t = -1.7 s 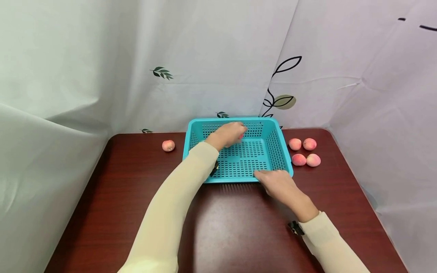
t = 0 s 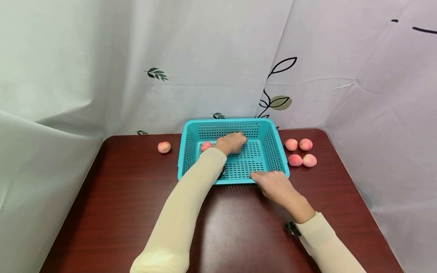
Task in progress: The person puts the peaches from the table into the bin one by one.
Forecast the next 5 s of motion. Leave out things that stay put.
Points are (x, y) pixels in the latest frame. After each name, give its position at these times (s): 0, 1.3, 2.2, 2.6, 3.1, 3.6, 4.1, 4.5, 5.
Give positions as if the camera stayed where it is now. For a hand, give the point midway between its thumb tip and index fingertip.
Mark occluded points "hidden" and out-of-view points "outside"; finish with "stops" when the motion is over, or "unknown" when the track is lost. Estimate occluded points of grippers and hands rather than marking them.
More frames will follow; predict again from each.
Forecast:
left hand: (241, 150) (241, 139) (219, 133) unknown

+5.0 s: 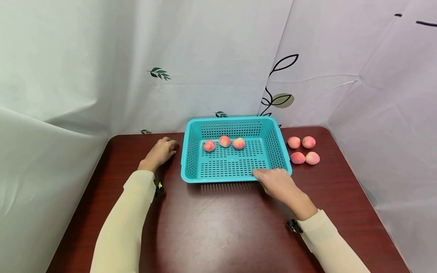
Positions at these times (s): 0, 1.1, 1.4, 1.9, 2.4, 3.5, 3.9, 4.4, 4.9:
pale pink peach: hidden (168, 131) (171, 126) (182, 121) (204, 116) hidden hidden hidden hidden
left hand: (171, 147) (171, 138) (173, 134) (184, 126) (208, 121) (247, 126) (250, 129) (256, 132) (259, 135)

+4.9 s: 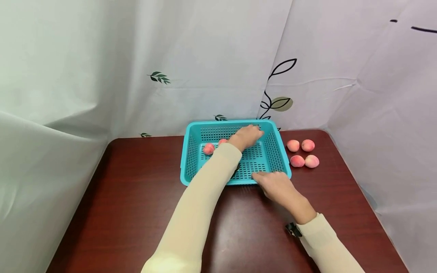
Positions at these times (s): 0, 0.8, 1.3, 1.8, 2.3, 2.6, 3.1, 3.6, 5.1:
left hand: (258, 138) (253, 148) (253, 151) (256, 145) (253, 138) (248, 136) (237, 142) (223, 156) (207, 186)

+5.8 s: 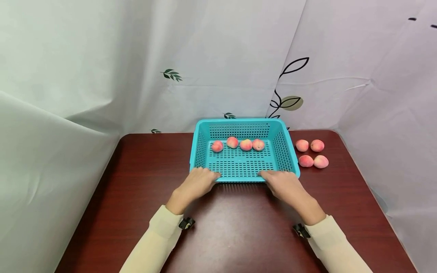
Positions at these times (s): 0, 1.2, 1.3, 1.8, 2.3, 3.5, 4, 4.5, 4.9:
reddish pink peach: (306, 161) (306, 161) (306, 161) (306, 161) (306, 161) (302, 161) (302, 157) (304, 148) (304, 140)
right hand: (264, 180) (298, 165) (300, 162) (300, 162) (299, 163) (297, 164) (297, 159) (300, 149) (300, 141)

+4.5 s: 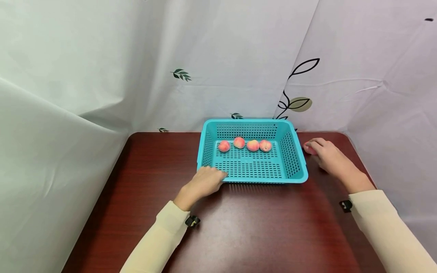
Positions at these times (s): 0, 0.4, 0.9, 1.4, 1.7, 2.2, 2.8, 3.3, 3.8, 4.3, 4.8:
reddish pink peach: (312, 150) (313, 142) (297, 133) (271, 137) (261, 136) (249, 138) (234, 139) (227, 148) (224, 156) (222, 161) (222, 163)
right hand: (308, 150) (309, 143) (292, 134) (265, 140) (255, 141) (243, 141) (227, 143) (222, 153) (218, 161) (215, 165) (217, 166)

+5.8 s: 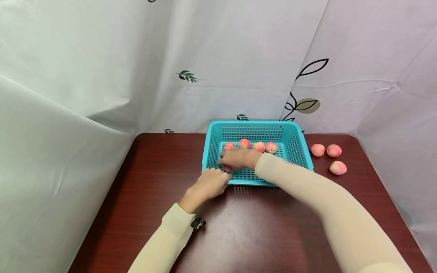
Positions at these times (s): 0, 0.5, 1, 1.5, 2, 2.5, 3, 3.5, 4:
right hand: (222, 171) (223, 169) (232, 160) (244, 148) (262, 145) (285, 145) (313, 151) (332, 163) (332, 167)

